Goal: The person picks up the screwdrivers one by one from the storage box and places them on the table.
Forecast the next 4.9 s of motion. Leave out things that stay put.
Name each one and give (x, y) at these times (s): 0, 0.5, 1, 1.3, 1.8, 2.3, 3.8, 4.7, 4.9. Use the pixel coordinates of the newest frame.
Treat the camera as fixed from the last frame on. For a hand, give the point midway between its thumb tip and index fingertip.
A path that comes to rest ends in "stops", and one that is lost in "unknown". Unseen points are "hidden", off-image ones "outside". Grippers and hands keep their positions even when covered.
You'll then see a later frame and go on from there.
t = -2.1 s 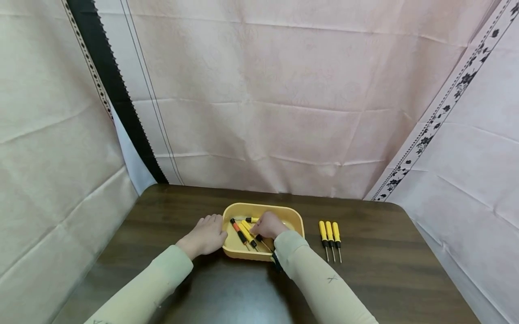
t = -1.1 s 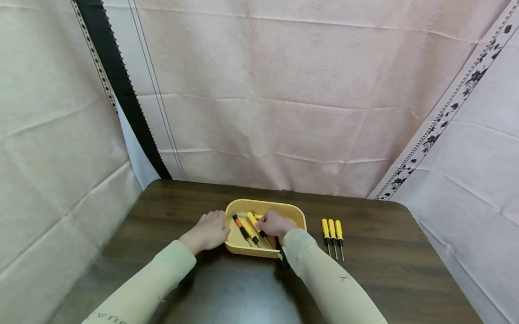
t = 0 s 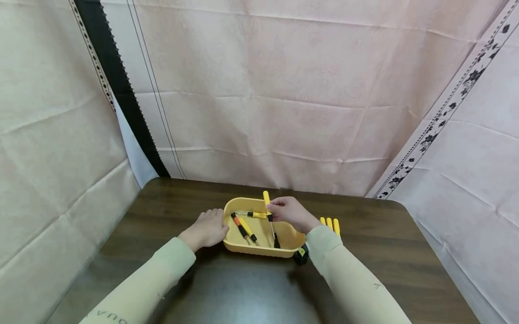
yellow-handled screwdriver: (268, 211) (290, 200) (314, 200) (329, 207) (338, 217) (345, 230) (345, 235) stops
right hand: (266, 207) (287, 194) (312, 193) (329, 200) (336, 210) (343, 225) (343, 232) stops

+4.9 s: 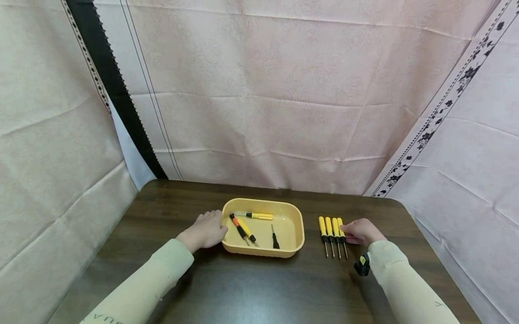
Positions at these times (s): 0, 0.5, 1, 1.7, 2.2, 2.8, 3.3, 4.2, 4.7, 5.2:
right hand: (340, 230) (340, 230) (341, 230) (343, 216) (324, 204) (288, 205) (257, 217) (251, 230) stops

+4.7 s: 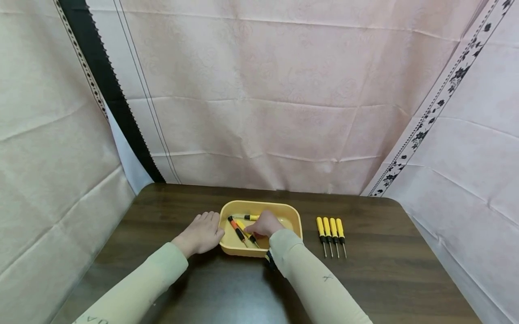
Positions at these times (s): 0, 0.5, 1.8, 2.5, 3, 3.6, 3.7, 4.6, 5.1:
yellow-handled screwdriver: (248, 234) (250, 233) (251, 234) (260, 218) (279, 207) (300, 199) (307, 202) (347, 225) (349, 233)
right hand: (247, 233) (248, 232) (250, 232) (258, 216) (276, 201) (296, 193) (303, 196) (344, 220) (344, 228)

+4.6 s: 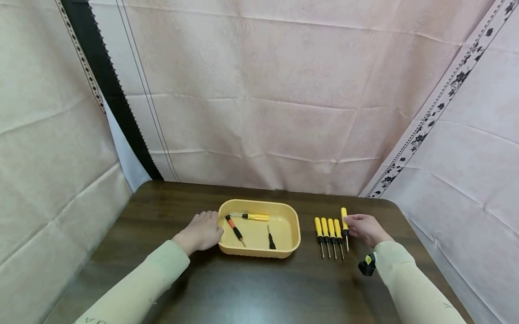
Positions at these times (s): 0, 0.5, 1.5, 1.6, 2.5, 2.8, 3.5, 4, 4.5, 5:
right hand: (342, 221) (342, 229) (342, 230) (342, 230) (343, 231) (343, 230) (342, 218) (319, 202) (288, 205) (253, 216)

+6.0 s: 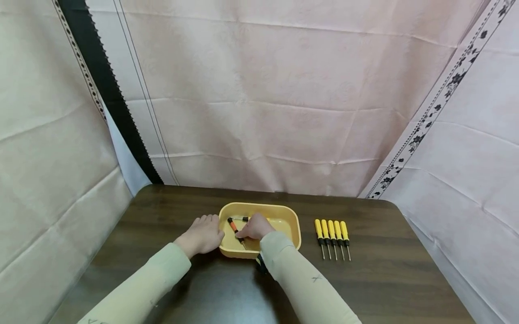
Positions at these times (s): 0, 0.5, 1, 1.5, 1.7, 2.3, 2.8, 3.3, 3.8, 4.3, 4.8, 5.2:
orange and black precision screwdriver: (236, 231) (237, 231) (237, 231) (236, 233) (237, 233) (260, 213) (291, 201) (328, 208) (344, 219) (355, 233) (354, 239) (355, 239)
right hand: (240, 234) (240, 235) (238, 237) (239, 239) (241, 239) (257, 214) (289, 205) (327, 210) (342, 221) (353, 236) (353, 241) (353, 241)

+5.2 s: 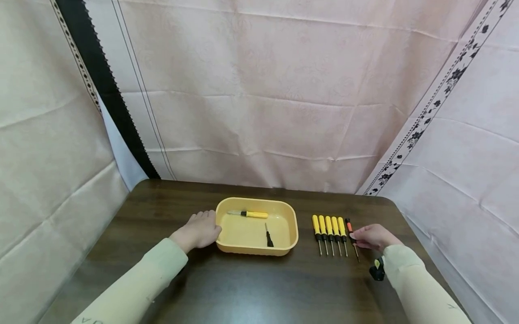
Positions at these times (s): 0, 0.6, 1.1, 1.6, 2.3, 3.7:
right hand: (350, 237) (349, 236) (348, 235) (348, 235) (352, 221) (254, 213)

